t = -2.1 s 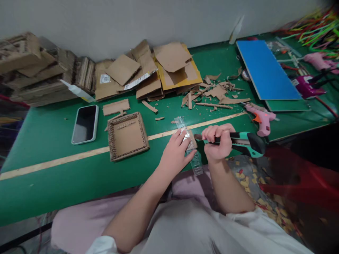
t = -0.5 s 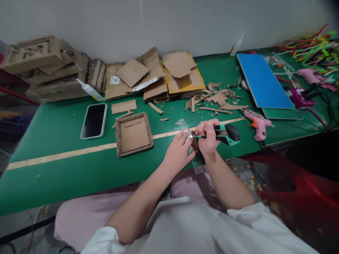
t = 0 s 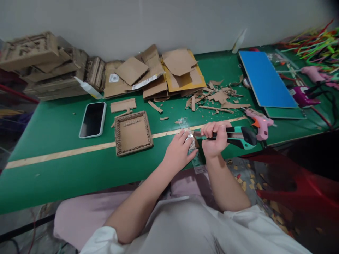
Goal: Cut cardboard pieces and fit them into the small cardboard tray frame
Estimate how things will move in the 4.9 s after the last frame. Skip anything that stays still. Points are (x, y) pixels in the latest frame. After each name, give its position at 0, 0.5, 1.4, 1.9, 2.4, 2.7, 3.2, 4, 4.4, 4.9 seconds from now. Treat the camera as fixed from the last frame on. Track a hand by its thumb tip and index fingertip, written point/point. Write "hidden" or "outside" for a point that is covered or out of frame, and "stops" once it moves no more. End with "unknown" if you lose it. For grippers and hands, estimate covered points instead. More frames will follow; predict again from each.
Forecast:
green and black utility knife: (227, 135) (216, 136) (222, 138) (227, 140) (215, 142) (232, 142) (220, 141) (228, 144) stops
right hand: (222, 125)/(216, 133) (208, 127)/(206, 134) (212, 128)/(207, 135) (220, 129)/(215, 138) (205, 131)/(204, 137) (223, 131)/(217, 140) (210, 131)/(207, 138) (220, 133)/(215, 141) (220, 134)/(214, 141) (217, 134)/(211, 141)

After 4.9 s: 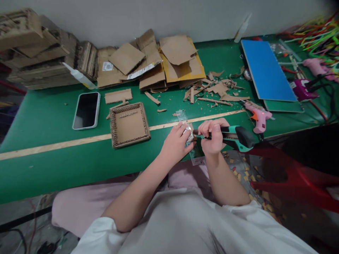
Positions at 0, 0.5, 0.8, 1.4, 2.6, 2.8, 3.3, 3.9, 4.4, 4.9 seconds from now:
green and black utility knife: (225, 134) (232, 135) (228, 136) (229, 138) (226, 139) (232, 141) (228, 140) (224, 140) (220, 132) (235, 139)
right hand: (215, 124)/(210, 132) (222, 124)/(215, 132) (219, 125)/(213, 132) (220, 126)/(215, 135) (216, 127)/(210, 135) (224, 129)/(218, 138) (218, 130)/(213, 136) (212, 131)/(208, 138) (208, 124)/(205, 131) (227, 128)/(221, 137)

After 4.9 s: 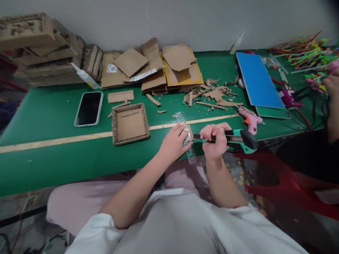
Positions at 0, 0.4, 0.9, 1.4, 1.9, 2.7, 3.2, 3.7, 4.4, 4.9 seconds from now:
green and black utility knife: (227, 138) (222, 138) (217, 136) (223, 141) (246, 138) (231, 118) (224, 113) (218, 114) (213, 116) (211, 118)
clear plastic ruler: (186, 138) (187, 137) (186, 137) (187, 138) (185, 134) (166, 125) stops
left hand: (191, 143)/(189, 133) (191, 143)/(189, 133) (191, 143)/(190, 134) (191, 143)/(189, 133) (191, 142)/(190, 132) (184, 142)/(184, 134) (190, 151)/(189, 141) (188, 148)/(193, 144) stops
right hand: (220, 128)/(215, 136) (215, 129)/(210, 137) (208, 128)/(205, 136) (216, 133)/(212, 141) (244, 131)/(234, 137) (228, 121)/(235, 112) (214, 113)/(210, 118) (207, 115)/(207, 122) (200, 122)/(199, 126) (199, 123)/(200, 129)

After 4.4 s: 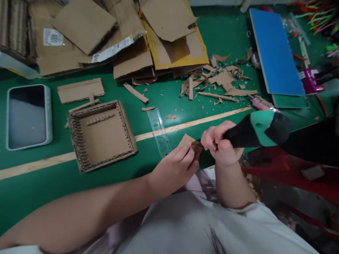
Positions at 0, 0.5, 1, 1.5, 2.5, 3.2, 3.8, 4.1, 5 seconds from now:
green and black utility knife: (243, 134) (240, 138) (242, 121) (232, 123) (236, 128) (233, 125) (246, 119) (243, 125) (242, 129)
left hand: (194, 163)/(197, 156) (194, 163)/(196, 157) (190, 161)/(190, 159) (191, 158)/(191, 154) stops
right hand: (220, 143)/(215, 144) (222, 149)/(217, 149) (221, 114)/(223, 115) (217, 118)/(216, 127) (219, 125)/(218, 134) (224, 128)/(214, 129) (244, 106)/(246, 109) (244, 111)/(238, 119) (241, 116)/(236, 124)

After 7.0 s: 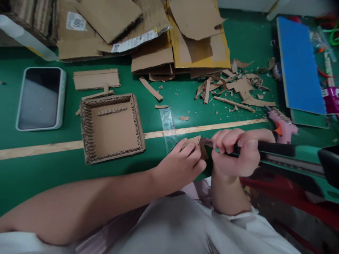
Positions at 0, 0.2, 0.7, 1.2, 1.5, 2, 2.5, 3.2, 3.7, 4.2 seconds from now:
green and black utility knife: (268, 155) (265, 156) (254, 132) (234, 102) (249, 116) (254, 121) (256, 124) (258, 126) (259, 127) (257, 129)
left hand: (198, 163)/(197, 163) (199, 163)/(198, 162) (199, 163)/(202, 157) (199, 161)/(198, 160) stops
right hand: (250, 138)/(243, 151) (245, 143)/(233, 155) (223, 121)/(221, 130) (211, 100)/(213, 107) (226, 106)/(226, 116) (231, 112)/(228, 121) (232, 113)/(230, 123) (236, 114)/(233, 125) (236, 115)/(231, 127) (234, 116)/(230, 126)

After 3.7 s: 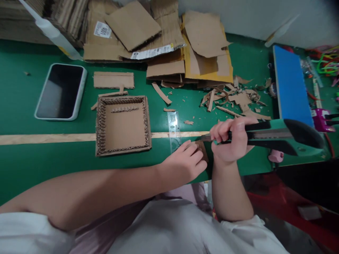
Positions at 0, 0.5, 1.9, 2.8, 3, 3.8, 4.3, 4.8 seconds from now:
green and black utility knife: (256, 133) (255, 134) (258, 139) (259, 139) (258, 139) (247, 135) (258, 144) hidden
right hand: (238, 122)/(234, 131) (237, 123)/(233, 131) (238, 127)/(235, 134) (240, 126)/(236, 134) (240, 125)/(236, 135) (224, 125)/(223, 131) (236, 130)/(233, 138) unknown

